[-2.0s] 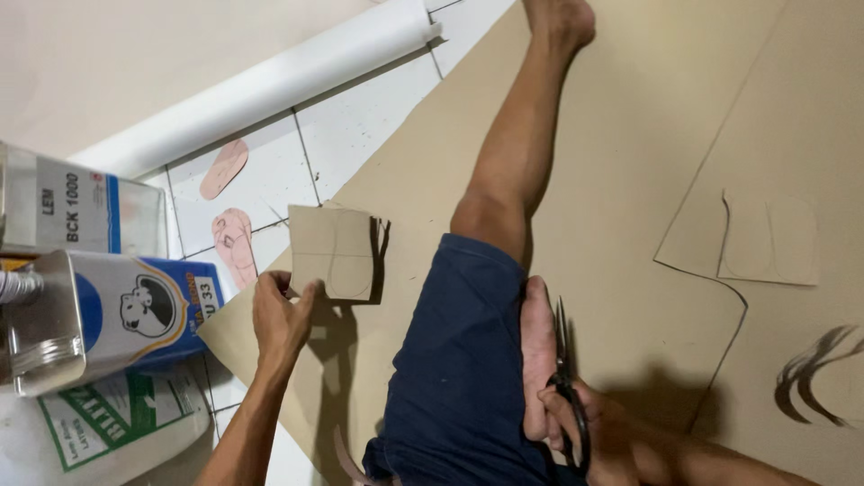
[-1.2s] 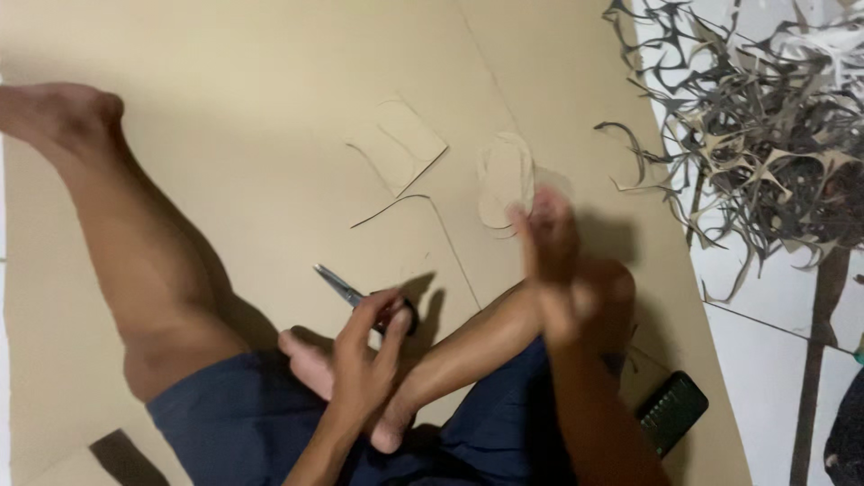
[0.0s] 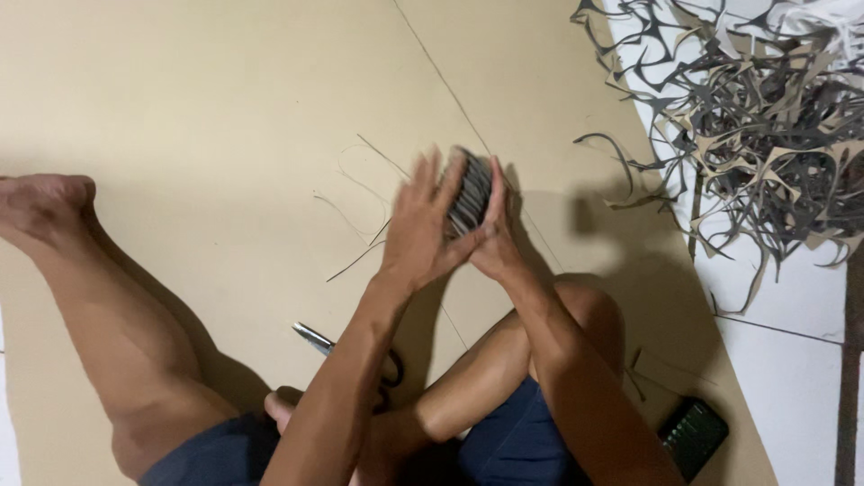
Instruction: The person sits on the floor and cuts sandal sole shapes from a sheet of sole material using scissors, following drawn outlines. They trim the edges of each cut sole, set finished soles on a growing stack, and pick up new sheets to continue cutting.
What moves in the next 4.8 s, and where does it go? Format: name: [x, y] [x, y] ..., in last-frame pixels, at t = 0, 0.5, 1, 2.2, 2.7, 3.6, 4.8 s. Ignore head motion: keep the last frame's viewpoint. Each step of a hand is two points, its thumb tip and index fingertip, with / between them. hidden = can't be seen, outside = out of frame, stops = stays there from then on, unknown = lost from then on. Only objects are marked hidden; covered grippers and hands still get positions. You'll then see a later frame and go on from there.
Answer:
black-handled scissors: [337, 351] [337, 351] [337, 351] [337, 351] [337, 351] [333, 366] [315, 443]
stack of cut soles: [467, 193] [456, 218] [463, 200] [408, 129] [383, 118] [366, 156] [366, 156]
left hand: [499, 229]/[461, 139] [474, 222]/[424, 152] [490, 220]/[429, 144] [353, 349]/[350, 325] [345, 342]/[347, 321] [233, 444]/[233, 418] outside
right hand: [420, 220]/[493, 122] [443, 250]/[473, 166] [417, 230]/[470, 148] [380, 146]/[424, 66] [381, 90]/[399, 91] [356, 387]/[358, 366] [335, 442]/[340, 455]

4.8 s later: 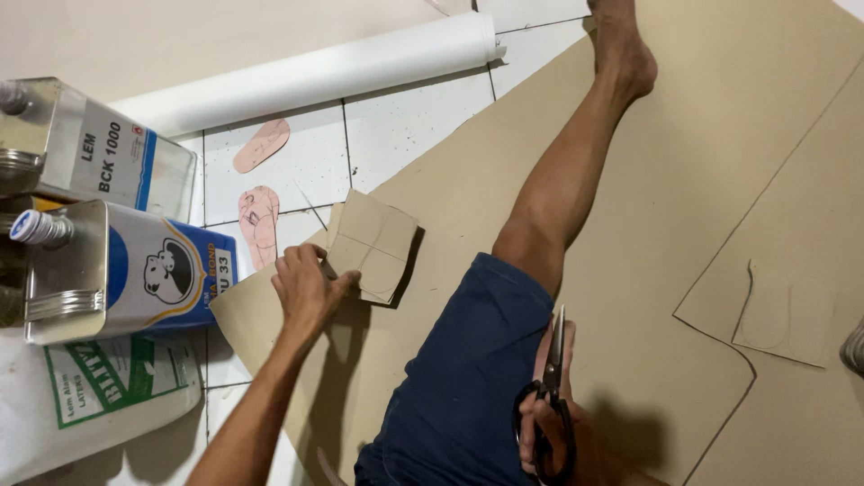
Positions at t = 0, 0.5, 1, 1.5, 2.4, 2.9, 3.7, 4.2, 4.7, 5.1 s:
black-handled scissors: [552, 392] [590, 448] outside outside outside outside outside outside outside outside
tan sheet with drawn sole outlines: [371, 246] [585, 267] [716, 367] [717, 379] [695, 433] [695, 458] outside outside outside outside
single tan sole with grey underside: hidden hidden hidden hidden hidden hidden hidden hidden outside [583, 465]
left hand: [356, 275]/[322, 259] [573, 332]/[572, 334] [649, 407]/[636, 434] [654, 418]/[636, 440] [637, 441]/[616, 471] [631, 416]/[627, 429] [623, 453]/[576, 479] [640, 464]/[635, 482] outside [644, 424]/[655, 405]
right hand: [536, 399]/[518, 403] [572, 467]/[545, 429] outside/[602, 435] outside outside outside outside outside outside outside

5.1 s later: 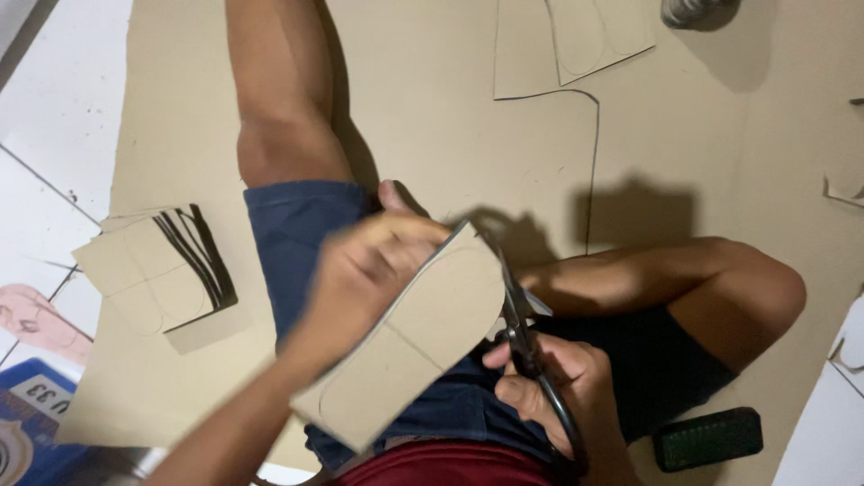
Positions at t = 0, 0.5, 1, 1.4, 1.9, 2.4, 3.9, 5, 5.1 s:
black-handled scissors: [527, 351] [523, 359] [526, 362] [525, 359] [512, 365] [506, 364] [533, 399] [518, 383] [524, 392]
tan sheet with drawn sole outlines: [537, 305] [439, 242] [475, 236] [457, 258] [466, 240] hidden hidden [490, 263] [499, 272]
single tan sole with grey underside: [412, 340] [402, 344] [397, 334] [393, 317] [388, 290] [398, 252] [472, 352] [467, 397] [469, 407]
left hand: [445, 257]/[458, 225] [464, 320]/[495, 322] [453, 313]/[476, 295] [447, 319]/[468, 303] [437, 317]/[464, 296] [437, 286]/[444, 258] [474, 335]/[496, 341] [469, 341]/[491, 341] [477, 353]/[498, 356]
right hand: [491, 387]/[493, 364] [507, 398]/[487, 336] [518, 410]/[497, 363] [522, 417]/[493, 363] [511, 423]/[476, 356] [500, 428]/[481, 375] [493, 384]/[489, 374] [489, 388]/[485, 373] [496, 398]/[489, 363]

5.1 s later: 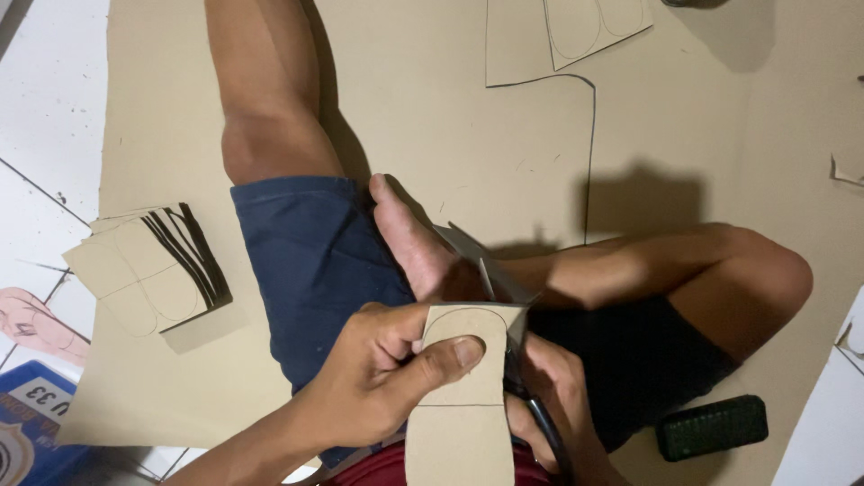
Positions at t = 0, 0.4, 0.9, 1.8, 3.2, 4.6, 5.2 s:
black-handled scissors: [518, 385] [517, 378] [520, 361] [524, 365] [507, 378] [560, 340] [540, 319]
tan sheet with drawn sole outlines: [486, 263] [491, 266] [497, 259] [508, 246] [546, 250] stops
single tan sole with grey underside: [459, 402] [434, 409] [401, 358] [397, 349] [390, 290] [465, 310] [473, 264]
left hand: [466, 347]/[488, 350] [467, 357]/[481, 364] [428, 286]/[458, 295] [446, 334]/[467, 295] [433, 324]/[437, 308] [447, 281]/[472, 236] [460, 275]/[477, 245]
right hand: [490, 391]/[484, 356] [489, 404]/[479, 348] [494, 407]/[486, 383] [517, 419]/[492, 342] [485, 438]/[487, 387] [511, 360]/[507, 352] [510, 341]/[506, 320]

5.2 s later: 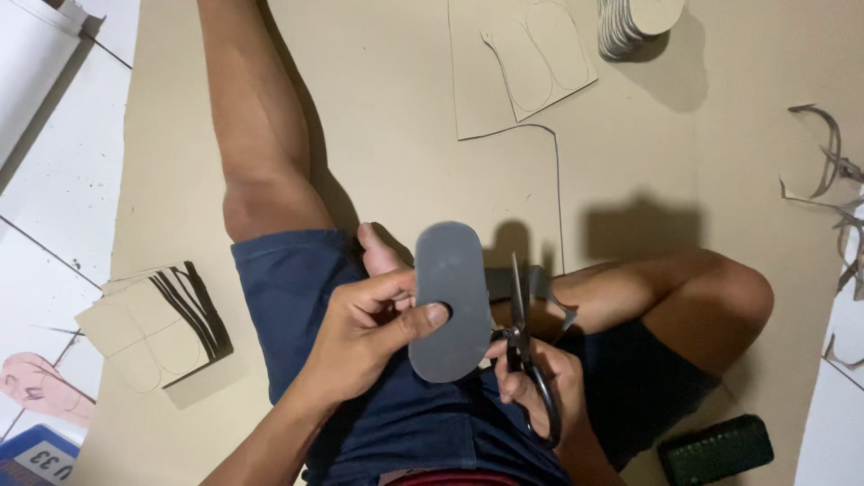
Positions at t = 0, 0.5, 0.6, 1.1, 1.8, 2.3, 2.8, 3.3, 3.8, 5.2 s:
black-handled scissors: [524, 351] [513, 367] [523, 345] [542, 328] [860, 369] [551, 287] [534, 381] [524, 388] [524, 383] [517, 365]
tan sheet with drawn sole outlines: [520, 283] [520, 283] [520, 283] [520, 283] [527, 285] [460, 244] [466, 324] [469, 378] [466, 399] [400, 336]
single tan sole with grey underside: [450, 302] [455, 302] [452, 304] [464, 289] outside [623, 165] stops
left hand: [438, 313]/[453, 285] [438, 310]/[451, 280] [441, 314]/[456, 286] [456, 301]/[466, 285] [486, 305]/[517, 258] [470, 267]/[462, 237] [448, 282]/[464, 271] [466, 324]/[476, 304] [471, 337]/[490, 321] [465, 312]/[456, 308]
right hand: [496, 374]/[493, 354] [481, 363]/[483, 364] [495, 351]/[492, 359] [523, 334]/[508, 341] [814, 326]/[787, 311] [537, 297]/[529, 305] [498, 379]/[487, 328] [483, 369]/[482, 333] [505, 396]/[489, 347] [498, 405]/[494, 373]

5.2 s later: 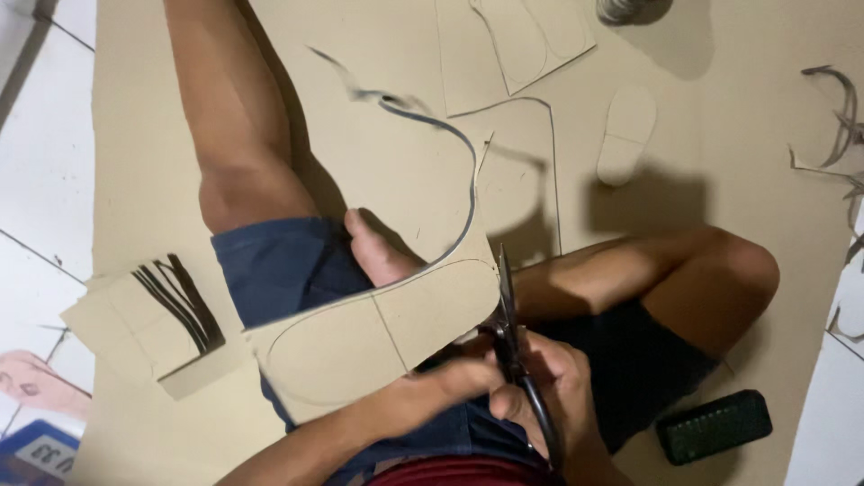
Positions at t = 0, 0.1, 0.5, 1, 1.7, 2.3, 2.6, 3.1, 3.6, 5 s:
black-handled scissors: [512, 354] [503, 357] [508, 364] [506, 378] [485, 386] [501, 394] [515, 415] [525, 408] [511, 407] [493, 372]
tan sheet with drawn sole outlines: [382, 331] [367, 318] [370, 333] [368, 325] [362, 277] [404, 297] [423, 333] [446, 377] [445, 398] [370, 336]
left hand: [452, 302]/[444, 297] [432, 307]/[440, 290] [434, 321]/[454, 305] [434, 336]/[448, 315] [408, 341]/[426, 324] [416, 314]/[425, 336] [433, 352]/[446, 376] [434, 353]/[456, 331] [436, 360]/[456, 383] [411, 325]/[424, 281]
right hand: [491, 397]/[488, 361] [482, 401]/[470, 349] [491, 417]/[479, 361] [490, 425]/[485, 372] [485, 452]/[462, 390] [458, 417]/[485, 407] [473, 412]/[473, 379] [500, 384]/[489, 375] [485, 406]/[472, 388] [473, 424]/[462, 370]

